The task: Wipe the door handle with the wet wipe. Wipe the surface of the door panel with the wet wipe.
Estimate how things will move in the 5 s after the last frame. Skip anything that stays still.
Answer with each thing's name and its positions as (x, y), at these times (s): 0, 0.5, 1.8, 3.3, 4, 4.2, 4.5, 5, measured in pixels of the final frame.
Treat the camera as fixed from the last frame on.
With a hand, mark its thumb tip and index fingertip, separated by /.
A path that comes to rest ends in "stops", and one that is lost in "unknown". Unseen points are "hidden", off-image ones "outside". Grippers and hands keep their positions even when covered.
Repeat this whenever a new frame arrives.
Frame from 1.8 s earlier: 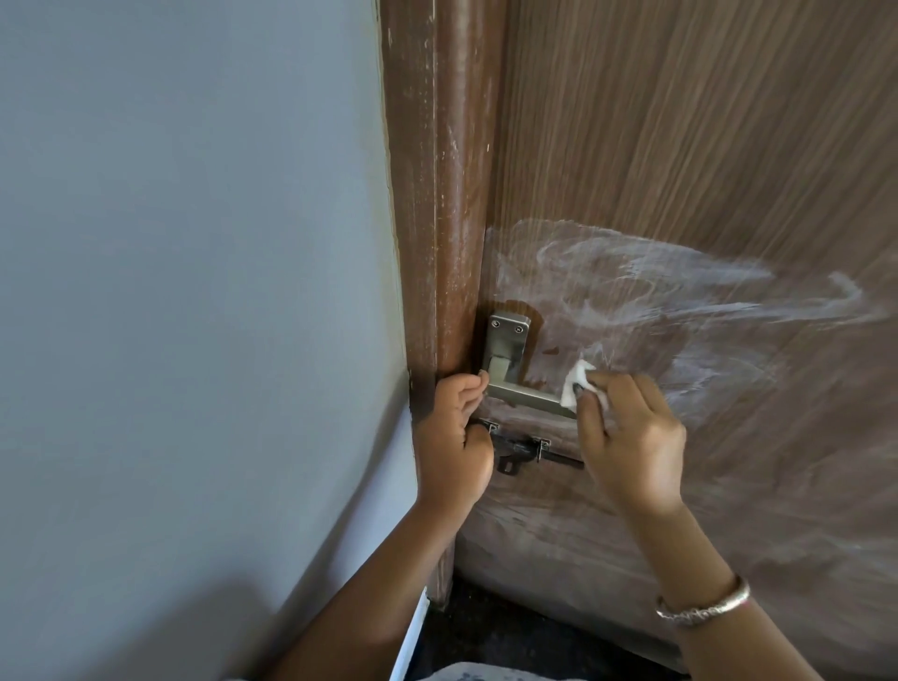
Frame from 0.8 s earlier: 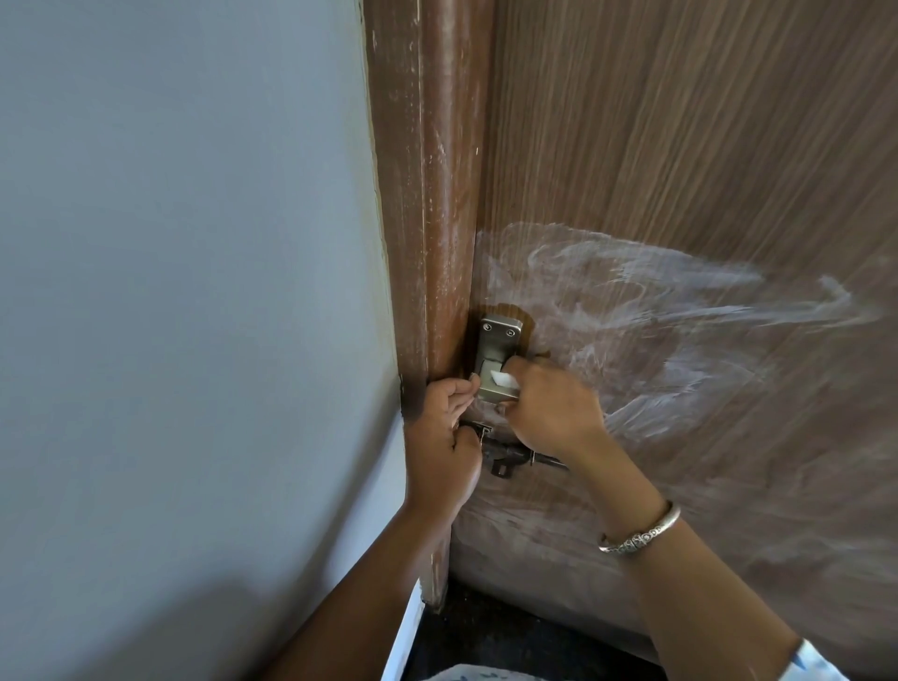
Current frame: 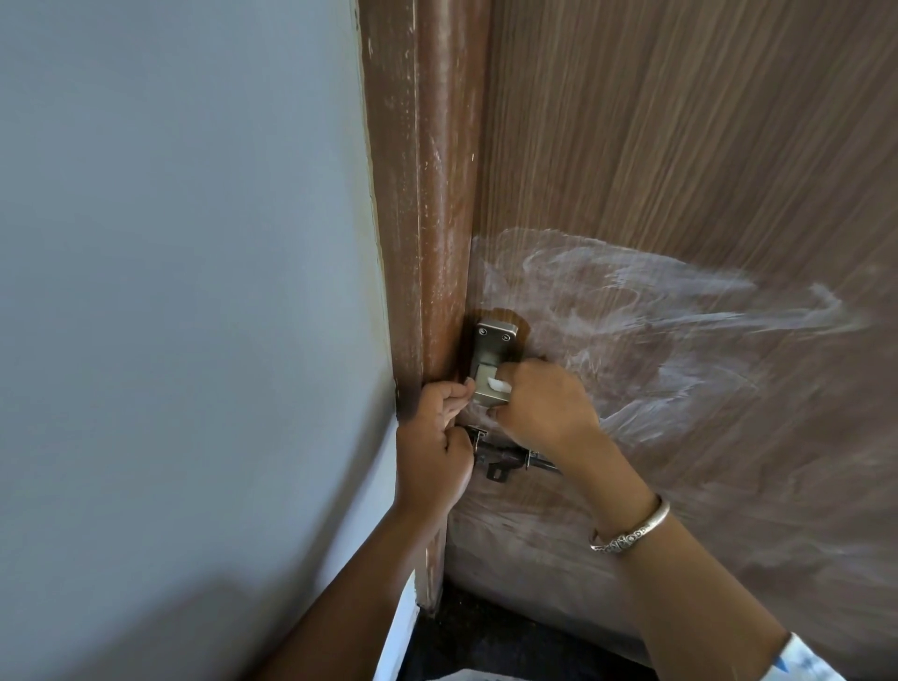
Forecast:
white wet wipe: (500, 385) (546, 398) (504, 470) (530, 358) (484, 245) (482, 239) (537, 244) (595, 236)
left hand: (457, 422)/(471, 388) (454, 426)/(472, 391) (453, 431)/(470, 401) (471, 421)/(472, 366) (493, 392)/(478, 320) (491, 392)/(474, 319) (485, 401)/(471, 324) (484, 409)/(473, 332)
right hand: (490, 393)/(494, 385) (509, 409)/(544, 396) (517, 475)/(506, 476) (538, 364)/(534, 341) (480, 310)/(484, 257) (479, 310)/(486, 247) (518, 311)/(537, 252) (535, 316)/(592, 242)

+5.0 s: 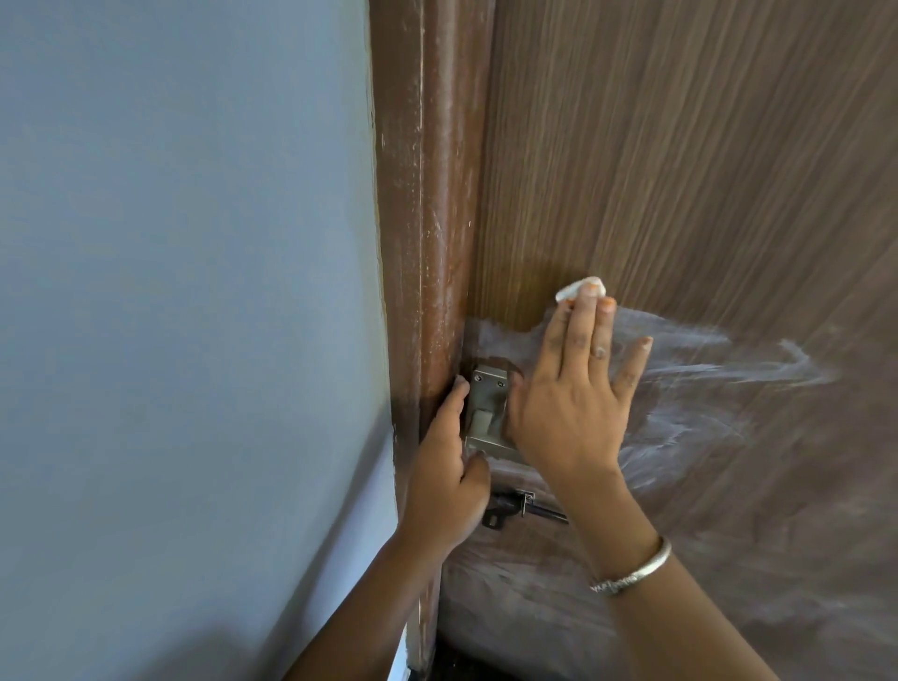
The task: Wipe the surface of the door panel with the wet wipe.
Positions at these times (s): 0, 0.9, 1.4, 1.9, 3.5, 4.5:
white wet wipe: (581, 291) (586, 300) (762, 332) (829, 353) (586, 339) (492, 361)
left hand: (478, 453)/(469, 378) (522, 472)/(523, 400) (514, 468)/(520, 405) (505, 454)/(527, 418) (497, 457)/(507, 433) (500, 473)/(501, 438)
right hand: (527, 364)/(578, 297) (521, 382)/(582, 306) (621, 386)/(736, 339) (663, 390)/(793, 354) (492, 427)/(564, 353) (439, 467)/(474, 367)

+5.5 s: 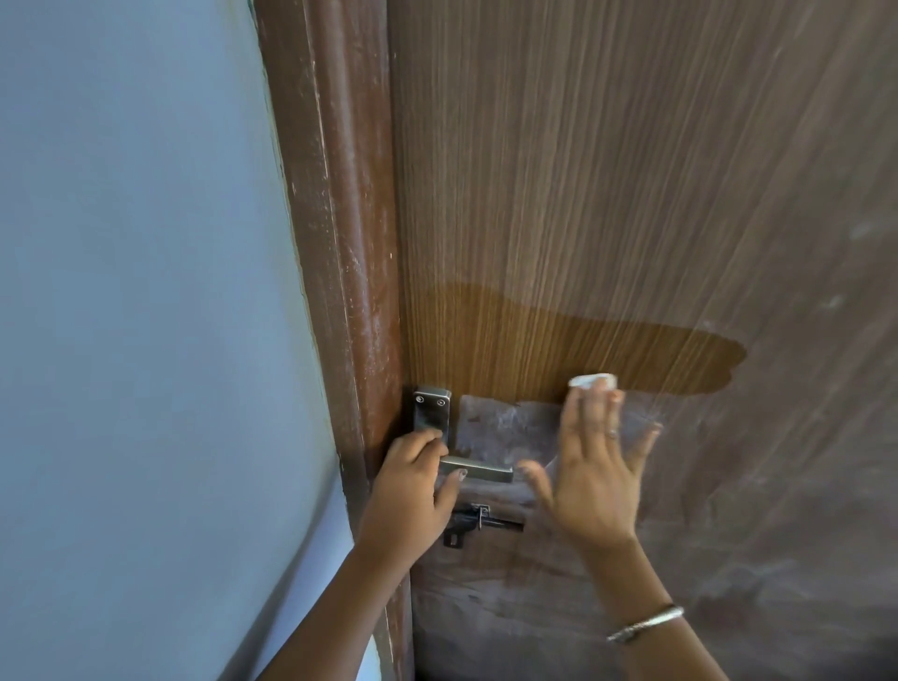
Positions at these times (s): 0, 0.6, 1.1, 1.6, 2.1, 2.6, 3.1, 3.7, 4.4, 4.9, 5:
white wet wipe: (593, 382) (618, 392) (645, 415) (647, 433) (566, 411) (457, 410) (479, 417) (567, 452) (601, 463) (453, 447) (452, 447)
right hand: (520, 446)/(576, 393) (548, 443)/(603, 401) (575, 456)/(625, 424) (581, 471)/(633, 436) (540, 471)/(556, 414) (493, 456)/(453, 417) (483, 482)/(474, 421) (544, 505)/(565, 454) (540, 507)/(586, 477) (432, 526)/(440, 454) (443, 528)/(444, 455)

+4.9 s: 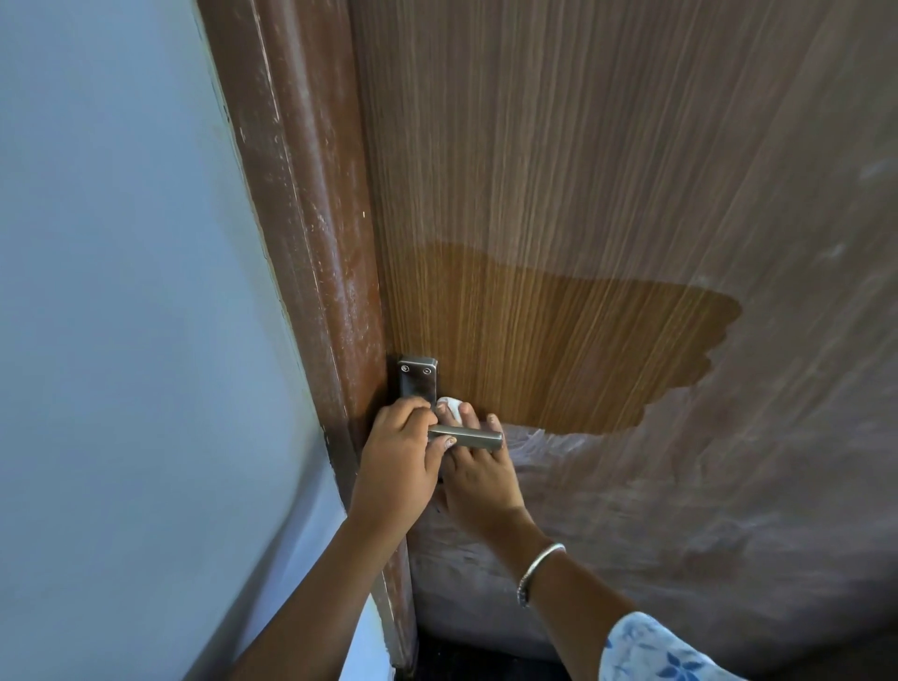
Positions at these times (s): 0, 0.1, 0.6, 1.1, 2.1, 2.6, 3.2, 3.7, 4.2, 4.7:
white wet wipe: (450, 409) (450, 409) (614, 439) (450, 419) (467, 428) (530, 444) hidden hidden hidden (505, 462)
left hand: (442, 441)/(433, 422) (442, 442)/(434, 424) (442, 442)/(430, 425) (440, 440)/(431, 423) (441, 440)/(432, 426) (442, 442)/(430, 427) (404, 459)/(416, 412) (389, 469)/(408, 414) (412, 462)/(419, 419) (402, 473)/(416, 419)
right hand: (432, 486)/(438, 415) (443, 488)/(441, 416) (550, 476)/(599, 454) (441, 503)/(442, 439) (461, 512)/(460, 449) (514, 513)/(525, 451) (459, 515)/(441, 458) (472, 524)/(467, 465) (402, 510)/(398, 446) (487, 547)/(500, 480)

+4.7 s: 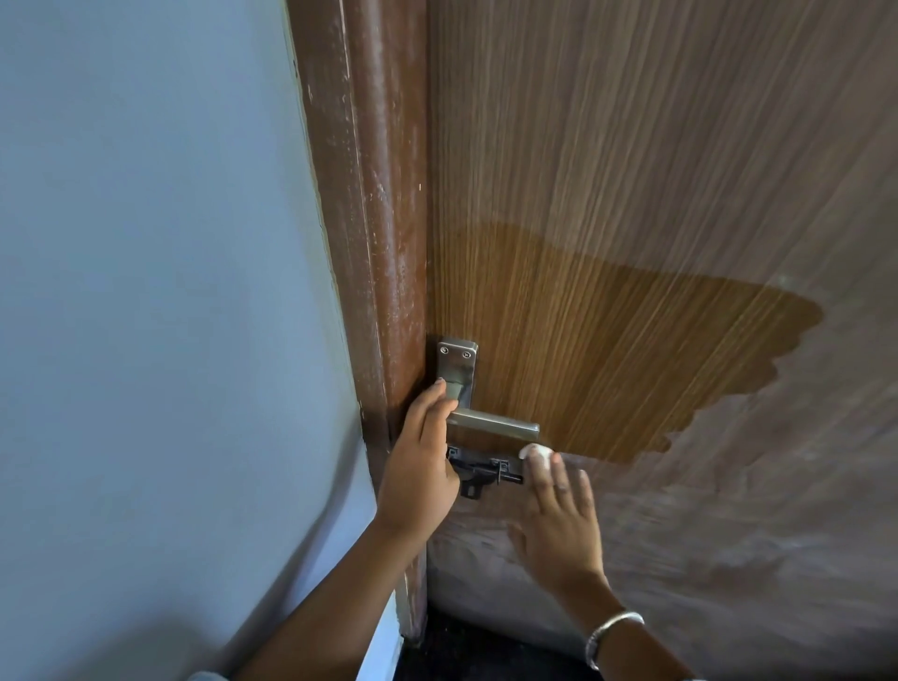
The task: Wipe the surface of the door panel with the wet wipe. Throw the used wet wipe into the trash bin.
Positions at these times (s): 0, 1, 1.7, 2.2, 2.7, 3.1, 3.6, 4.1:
white wet wipe: (536, 454) (643, 406) (593, 412) (586, 419) (677, 465) (762, 622) outside outside
left hand: (436, 455)/(454, 402) (441, 446)/(456, 411) (555, 430)/(548, 385) (599, 427)/(591, 400) (655, 475)/(685, 444) (749, 612)/(747, 602) outside outside
right hand: (512, 535)/(529, 470) (592, 450)/(628, 409) (609, 422)/(600, 398) (607, 430)/(597, 413) (690, 481)/(706, 472) (762, 649)/(776, 617) outside outside

